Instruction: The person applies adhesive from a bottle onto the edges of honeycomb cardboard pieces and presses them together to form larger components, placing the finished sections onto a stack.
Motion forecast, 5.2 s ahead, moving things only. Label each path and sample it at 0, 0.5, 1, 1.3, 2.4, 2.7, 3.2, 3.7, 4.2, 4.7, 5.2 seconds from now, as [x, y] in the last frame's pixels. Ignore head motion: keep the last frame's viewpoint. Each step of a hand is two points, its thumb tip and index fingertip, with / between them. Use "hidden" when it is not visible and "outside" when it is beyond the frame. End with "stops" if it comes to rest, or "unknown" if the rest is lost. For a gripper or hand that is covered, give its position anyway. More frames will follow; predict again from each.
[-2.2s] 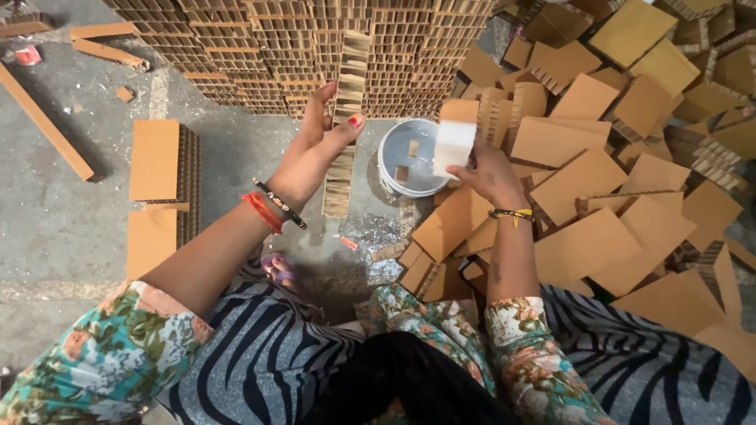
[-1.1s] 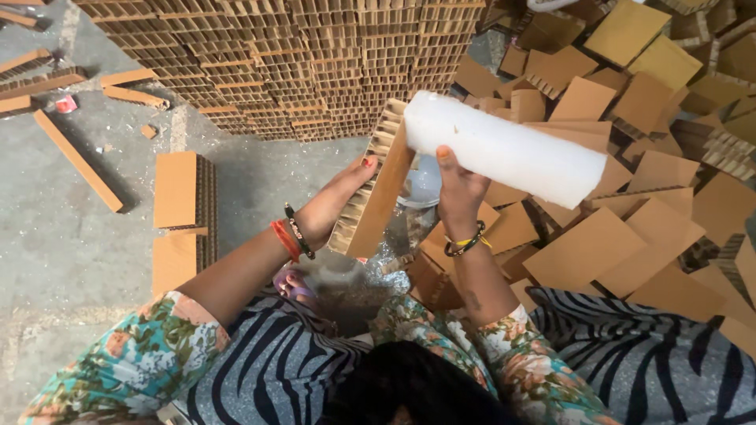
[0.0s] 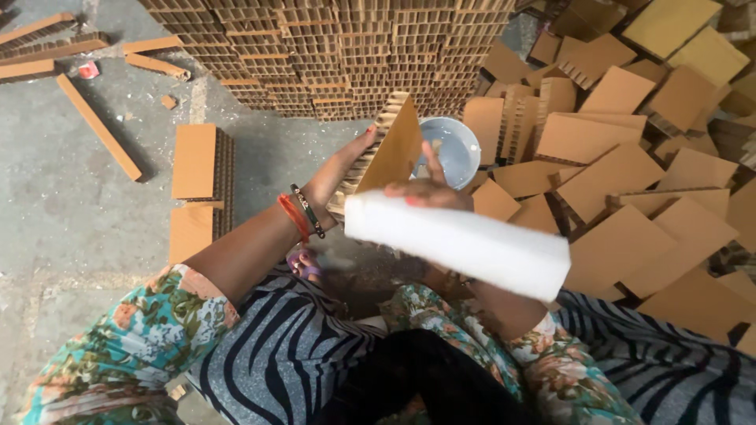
white foam glue applicator: [457, 244] [537, 143] [463, 185] [485, 168] [519, 174] [492, 170] [489, 146] [517, 138] [484, 185] [476, 174] [401, 228]
honeycomb cardboard piece: [382, 153] [388, 175] [349, 134] [364, 150] [378, 157] [380, 161] [357, 125] [357, 119] [359, 120] [365, 123] [368, 126]
left hand: [370, 130]/[404, 150] [381, 137]/[411, 149] [320, 101]/[356, 111] [346, 118]/[385, 132] [364, 125]/[396, 142] [368, 125]/[398, 145] [327, 96]/[370, 109] [324, 92]/[372, 107] [321, 92]/[371, 107] [333, 99]/[378, 113] [342, 101]/[382, 114]
right hand: [411, 234]/[407, 205] [464, 143]/[483, 121] [401, 202]/[415, 175] [432, 172]/[440, 150] [473, 177]/[461, 155] [422, 182]/[438, 154] [466, 181]/[475, 157] [476, 173]/[483, 156] [463, 188]/[452, 166] [480, 210]/[476, 188] [417, 235]/[411, 220]

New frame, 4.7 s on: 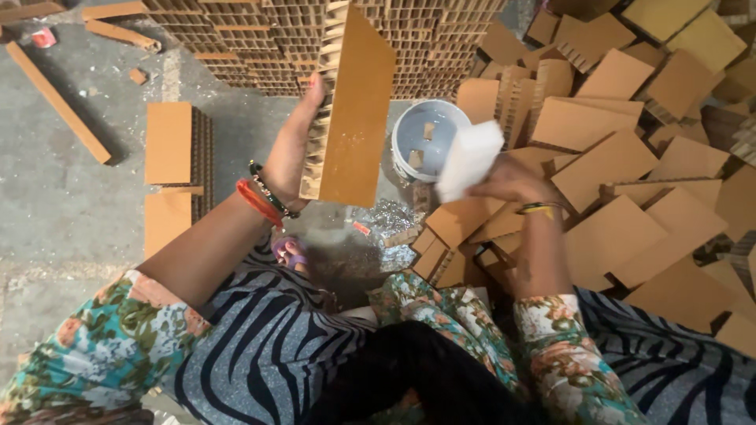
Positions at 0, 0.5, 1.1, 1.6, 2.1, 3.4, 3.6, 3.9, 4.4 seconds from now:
white foam glue applicator: [469, 161] [391, 215] [384, 206] stops
honeycomb cardboard piece: [350, 106] [353, 110] [361, 111] [402, 152] [407, 156] [403, 157] [396, 161] [365, 117] [346, 82]
honeycomb cardboard piece: [462, 217] [462, 217] [458, 174] [450, 161] [449, 163] [433, 166] [422, 171] [392, 124] [359, 77]
left hand: [313, 79]/[363, 95] [322, 82]/[368, 96] [361, 117]/[335, 58] [406, 183]/[381, 85] [416, 181]/[383, 85] [419, 182]/[383, 89] [409, 177]/[382, 88] [344, 98]/[373, 96] [356, 161]/[314, 77]
right hand: [471, 196]/[467, 173] [406, 221]/[400, 206] [464, 198]/[452, 129] [442, 173]/[450, 84] [446, 175]/[445, 93] [444, 178]/[443, 104] [436, 173]/[433, 98] [416, 148]/[400, 142] [383, 150]/[390, 106]

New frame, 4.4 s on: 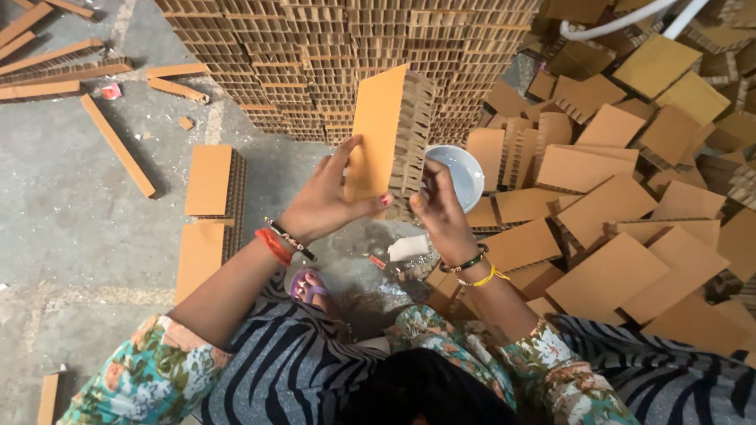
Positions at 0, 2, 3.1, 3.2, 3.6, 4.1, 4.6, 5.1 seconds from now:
white foam glue applicator: [409, 248] [409, 248] [409, 248] [409, 248] [401, 254] [470, 172] [453, 183] [465, 166]
honeycomb cardboard piece: hidden hidden [409, 167] [396, 154] [375, 131] [380, 145] [388, 157] [394, 158]
left hand: [388, 205]/[354, 134] outside [413, 208]/[397, 111] [401, 185]/[379, 102] [395, 170]/[350, 73] [398, 176]/[364, 96] [402, 185]/[373, 111] [408, 186]/[376, 112]
right hand: [412, 196]/[417, 159] [540, 285]/[515, 257] [434, 174]/[434, 98] [413, 199]/[413, 122] [402, 271]/[393, 241] [467, 192]/[470, 171] [458, 202]/[464, 178] [468, 194]/[483, 166]

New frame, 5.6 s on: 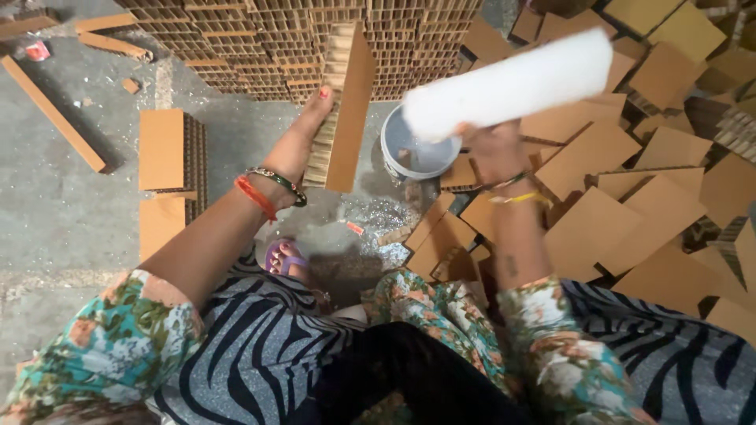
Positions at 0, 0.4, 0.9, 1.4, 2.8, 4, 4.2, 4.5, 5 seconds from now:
white foam glue applicator: [508, 85] [502, 98] [430, 192] [433, 222] [437, 165] [467, 117] [459, 134] [463, 163] [381, 212]
honeycomb cardboard piece: [340, 109] [364, 138] [357, 103] [334, 128] [293, 74] [331, 100] [338, 98] [341, 100] [347, 102]
left hand: [327, 90]/[349, 89] [349, 116]/[376, 127] [327, 96]/[362, 111] [313, 95]/[345, 118] [242, 45]/[286, 51] [297, 66]/[336, 85] [308, 66]/[346, 85] [314, 68]/[351, 90] [322, 73]/[356, 95]
right hand: [460, 122]/[465, 94] [424, 105]/[438, 91] [377, 198]/[379, 169] [396, 237]/[374, 208] [367, 192]/[374, 157] [440, 153]/[451, 132] [444, 159]/[456, 142] [461, 202]/[462, 179] [388, 227]/[388, 202]

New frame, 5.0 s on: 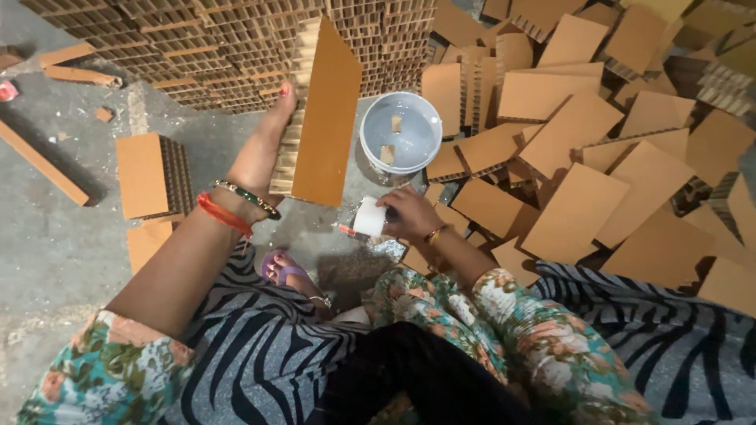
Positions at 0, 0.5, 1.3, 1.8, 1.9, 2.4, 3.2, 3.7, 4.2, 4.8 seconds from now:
white foam glue applicator: [370, 217] [354, 251] stops
honeycomb cardboard piece: [318, 112] [327, 118] [336, 134] [381, 166] [381, 170] [386, 169] [343, 123] [348, 101] outside outside
honeycomb cardboard piece: hidden hidden [419, 141] [409, 166] [410, 170] [420, 169] [377, 126] [377, 121] outside outside
left hand: [286, 86]/[326, 103] [296, 93]/[335, 107] [325, 122]/[324, 91] [392, 183]/[359, 113] [398, 186]/[360, 112] [405, 188]/[367, 113] [311, 111]/[363, 122] [351, 181]/[290, 86] outside outside
right hand: [384, 230]/[380, 204] [504, 115]/[513, 100] [424, 118]/[450, 60] [412, 145]/[431, 73] [413, 147]/[432, 74] [424, 149]/[438, 76] [432, 112]/[419, 87] [378, 127]/[397, 92] [391, 109]/[400, 73] [388, 116]/[391, 100]

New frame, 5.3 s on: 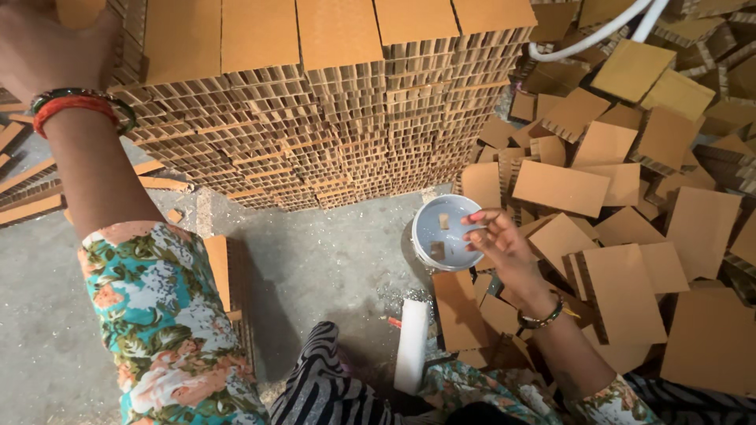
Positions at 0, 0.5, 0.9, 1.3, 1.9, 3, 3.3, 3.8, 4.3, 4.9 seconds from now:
white foam glue applicator: [411, 345] [411, 345] [411, 345] [411, 345] [411, 345] [482, 233] [474, 233] [488, 221] [568, 196] [583, 248]
honeycomb cardboard piece: hidden hidden hidden [581, 215] [416, 255] [444, 239] [438, 239] [432, 244] [416, 247] [440, 277]
left hand: [103, 23]/[65, 1] [224, 106]/[180, 82] [547, 420]/[578, 395] [464, 314]/[463, 281] [436, 286]/[387, 212] [456, 280]/[406, 196] [454, 281]/[405, 199] [454, 260]/[399, 197] [426, 241]/[401, 196] [438, 262]/[455, 258]
right hand: [475, 236]/[474, 221] [563, 206]/[568, 197] [521, 255]/[537, 217] [554, 210]/[598, 183] [418, 331]/[406, 313] [472, 246]/[481, 221] [469, 250]/[476, 228] [480, 239]/[490, 209] [546, 200]/[539, 188] [506, 237]/[523, 213]

